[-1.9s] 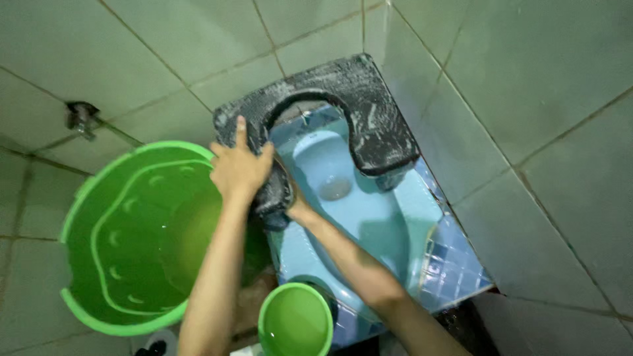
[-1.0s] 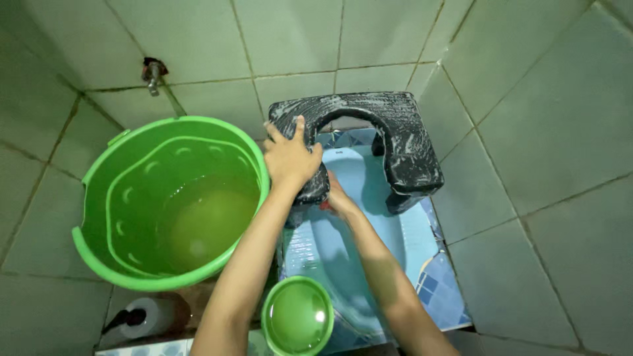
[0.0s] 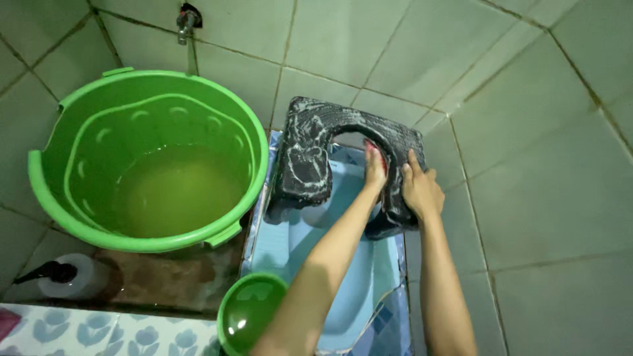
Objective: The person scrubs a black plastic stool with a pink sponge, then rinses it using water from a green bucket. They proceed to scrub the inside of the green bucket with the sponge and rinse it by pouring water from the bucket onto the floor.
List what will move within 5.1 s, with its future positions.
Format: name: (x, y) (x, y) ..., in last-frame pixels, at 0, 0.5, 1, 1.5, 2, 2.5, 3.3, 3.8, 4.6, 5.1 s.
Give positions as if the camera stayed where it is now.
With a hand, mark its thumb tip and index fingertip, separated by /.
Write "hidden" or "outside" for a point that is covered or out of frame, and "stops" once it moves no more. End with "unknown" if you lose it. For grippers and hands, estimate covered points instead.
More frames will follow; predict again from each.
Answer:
black plastic stool: (348, 153) (354, 150) (355, 151) (350, 152) (350, 154) (359, 159) (364, 147) (364, 148) (358, 144) (365, 143)
pink scrub brush: (377, 156) (376, 174) (374, 193) (373, 212) (367, 221) (376, 249) (435, 199) (379, 116) (411, 104) (360, 87)
left hand: (379, 148)/(375, 139) (391, 146)/(391, 141) (398, 147)/(396, 139) (376, 210)/(374, 201) (372, 215)/(365, 205) (381, 246)/(372, 230) (341, 157)/(300, 118) (339, 156)/(308, 109) (319, 143)/(292, 116) (315, 142)/(289, 116)
right hand: (405, 167)/(412, 152) (395, 172)/(414, 154) (397, 169)/(413, 151) (399, 169)/(412, 150) (395, 170)/(412, 150) (415, 168)/(432, 150) (422, 212)/(437, 187) (371, 130)/(380, 108) (393, 105)/(406, 95) (350, 92)/(357, 75)

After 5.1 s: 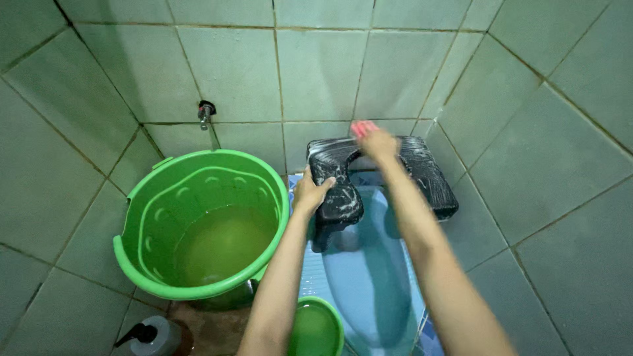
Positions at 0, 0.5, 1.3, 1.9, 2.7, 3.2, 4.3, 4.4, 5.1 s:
black plastic stool: (378, 176) (379, 182) (374, 176) (394, 181) (386, 211) (380, 224) (396, 208) stops
pink scrub brush: (364, 131) (315, 143) (356, 179) (457, 180) (467, 216) (315, 204) (448, 163) (438, 148) (424, 137)
left hand: (334, 182)/(308, 166) (331, 183)/(306, 162) (327, 178)/(312, 169) (346, 183)/(338, 173) (342, 229)/(314, 190) (328, 233)/(311, 199) (430, 226)/(418, 196) stops
right hand: (356, 136)/(359, 122) (313, 152)/(315, 133) (352, 176)/(355, 168) (445, 179)/(452, 178) (452, 214)/(471, 208) (319, 210)/(331, 189) (436, 174)/(450, 149) (429, 155)/(443, 133) (418, 143)/(428, 124)

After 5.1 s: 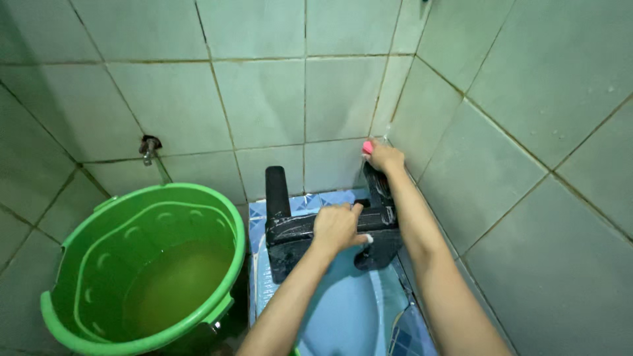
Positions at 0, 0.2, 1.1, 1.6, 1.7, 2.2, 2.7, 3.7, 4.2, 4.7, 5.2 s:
black plastic stool: (331, 225) (338, 226) (341, 227) (340, 231) (338, 228) (330, 235) (333, 247) (325, 227) (326, 223) (321, 225) (328, 226)
pink scrub brush: (369, 148) (386, 174) (425, 229) (412, 219) (404, 254) (408, 214) (289, 215) (295, 183) (279, 161) (270, 164) (279, 201)
left hand: (369, 241)/(355, 211) (370, 243)/(357, 214) (375, 243)/(367, 208) (369, 246)/(364, 209) (369, 245)/(363, 207) (369, 237)/(361, 206) (293, 218)/(273, 197) (298, 190)/(293, 170) (287, 167)/(281, 146) (272, 168)/(263, 151) (277, 206)/(270, 191)
right hand: (363, 155)/(372, 135) (382, 186)/(398, 160) (427, 220)/(429, 211) (421, 211)/(410, 207) (410, 231)/(399, 236) (401, 216)/(417, 203) (310, 221)/(290, 214) (310, 219)/(312, 215) (310, 217)/(312, 213) (314, 218)/(316, 214) (318, 208)/(329, 213)

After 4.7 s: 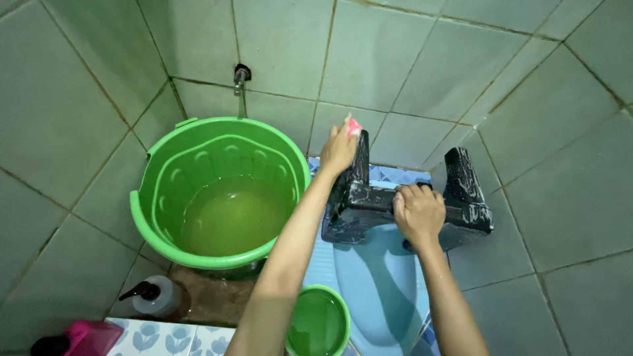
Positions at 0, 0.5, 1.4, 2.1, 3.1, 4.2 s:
black plastic stool: (405, 206) (401, 207) (397, 211) (421, 227) (395, 167) (394, 181)
pink scrub brush: (352, 130) (350, 169) (325, 180) (341, 225) (318, 181) (317, 186)
left hand: (355, 134)/(348, 114) (348, 174)/(342, 156) (330, 176)/(318, 171) (355, 213)/(345, 203) (341, 160)/(327, 169) (333, 172)/(313, 174)
right hand: (399, 196)/(400, 193) (396, 186)/(403, 194) (397, 196)/(407, 208) (401, 198)/(413, 202) (352, 123)/(368, 130) (433, 210)/(467, 198)

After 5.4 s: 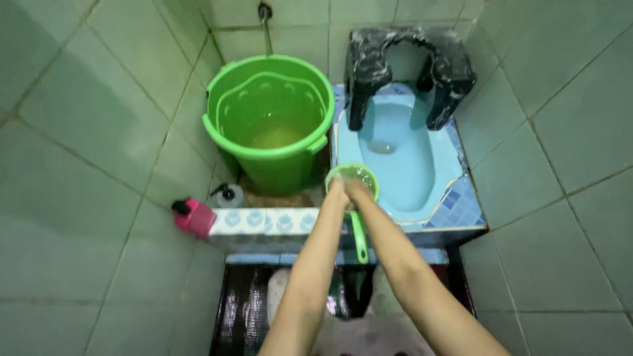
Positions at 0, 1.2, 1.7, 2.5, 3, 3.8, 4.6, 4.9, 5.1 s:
pink scrub brush: hidden hidden (381, 159) (379, 161) (463, 122) (455, 188) (460, 200) stops
green water dipper: (353, 185) (353, 185) (353, 185) (353, 180) (427, 142) (426, 127) (392, 188) (412, 222) (415, 196)
left hand: (347, 169)/(354, 170) (353, 165)/(361, 172) (359, 166)/(353, 177) (363, 202)/(364, 207) (426, 171)/(423, 176) (424, 158)/(422, 162) (370, 221)/(376, 220) (375, 211)/(365, 219) (373, 183)/(359, 194)
right hand: (341, 189)/(348, 185) (339, 190)/(342, 180) (377, 164)/(377, 149) (379, 171)/(382, 149) (455, 137)/(464, 121) (450, 191)/(455, 176) (410, 226)/(406, 206) (410, 194)/(406, 194) (403, 166)/(401, 170)

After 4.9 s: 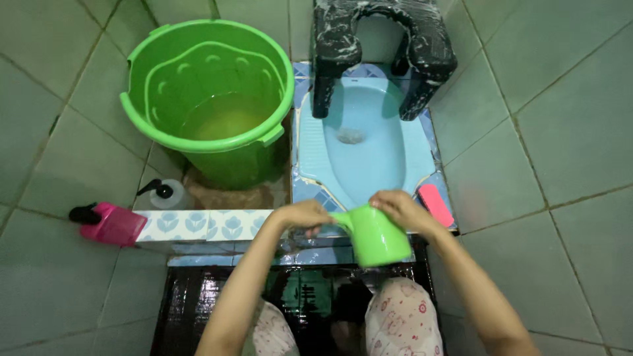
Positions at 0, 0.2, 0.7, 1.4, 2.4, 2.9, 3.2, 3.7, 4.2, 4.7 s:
green water dipper: (377, 235) (381, 203) (323, 105) (237, 108) (207, 24) (351, 32) outside (519, 69) (545, 24) (521, 13)
left hand: (336, 222)/(325, 230) (335, 188)/(320, 200) (311, 167)/(300, 152) (181, 134)/(155, 110) (198, 114)/(157, 100) (275, 33)/(266, 37) (286, 43)/(270, 47) (333, 59)/(312, 64) (338, 60)/(317, 65) (331, 70)/(312, 76)
right hand: (375, 204)/(371, 203) (369, 170)/(367, 174) (305, 150)/(305, 161) (241, 120)/(244, 120) (267, 56)/(278, 80) (376, 17)/(381, 40) outside (556, 52)/(562, 80) (581, 10)/(572, 40) outside/(527, 7)

